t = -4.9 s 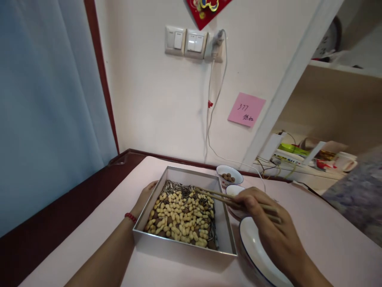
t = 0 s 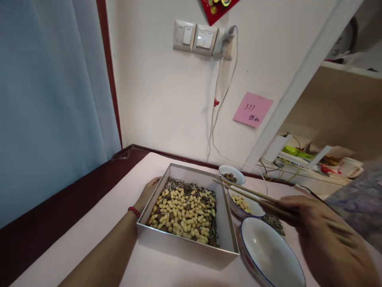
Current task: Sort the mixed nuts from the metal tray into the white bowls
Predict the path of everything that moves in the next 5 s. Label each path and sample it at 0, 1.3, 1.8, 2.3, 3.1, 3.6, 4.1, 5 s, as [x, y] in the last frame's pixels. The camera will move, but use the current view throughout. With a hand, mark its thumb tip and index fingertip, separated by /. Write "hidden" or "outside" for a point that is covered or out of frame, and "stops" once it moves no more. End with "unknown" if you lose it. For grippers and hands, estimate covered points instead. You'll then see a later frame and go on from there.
pair of wooden chopsticks: [276, 206] hidden [343, 235] [215, 187] [215, 187] [226, 194] [241, 203] [203, 185]

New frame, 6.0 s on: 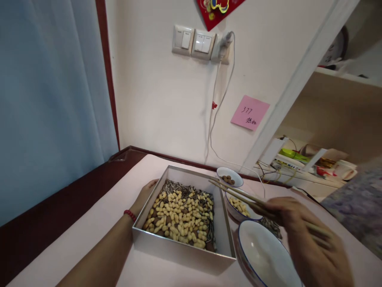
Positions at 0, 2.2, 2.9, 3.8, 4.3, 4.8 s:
pair of wooden chopsticks: [263, 206] [217, 195] [209, 194] hidden hidden [223, 204]
right hand: [282, 209]/[268, 208] [223, 186]/[219, 195] [216, 184]/[212, 192] unknown

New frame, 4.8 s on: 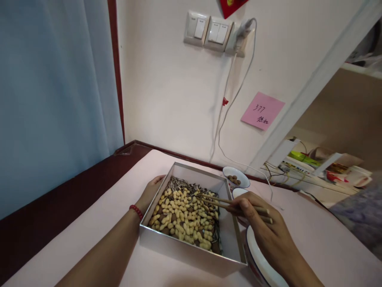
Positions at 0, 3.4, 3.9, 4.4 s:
pair of wooden chopsticks: [234, 206] [287, 224] [202, 182] [199, 181]
right hand: [241, 202]/[234, 208] [298, 224]/[280, 219] [209, 174]/[203, 180] [205, 171]/[200, 178]

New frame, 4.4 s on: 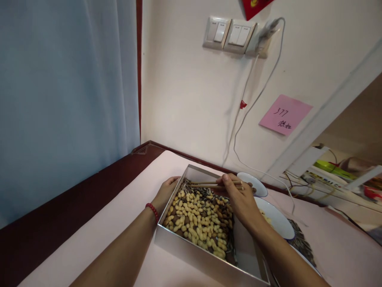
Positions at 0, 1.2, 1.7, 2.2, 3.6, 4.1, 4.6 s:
pair of wooden chopsticks: [215, 185] [233, 189] [260, 203] [300, 225] [268, 207] [275, 215] [282, 224]
right hand: [223, 175]/[216, 181] [251, 181]/[241, 186] unknown

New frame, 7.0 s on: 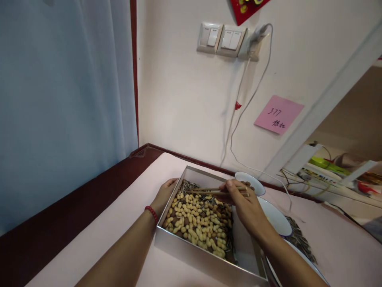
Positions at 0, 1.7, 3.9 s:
pair of wooden chopsticks: [217, 191] [353, 242] [242, 201]
right hand: [226, 182]/[221, 189] outside [261, 192]/[246, 199]

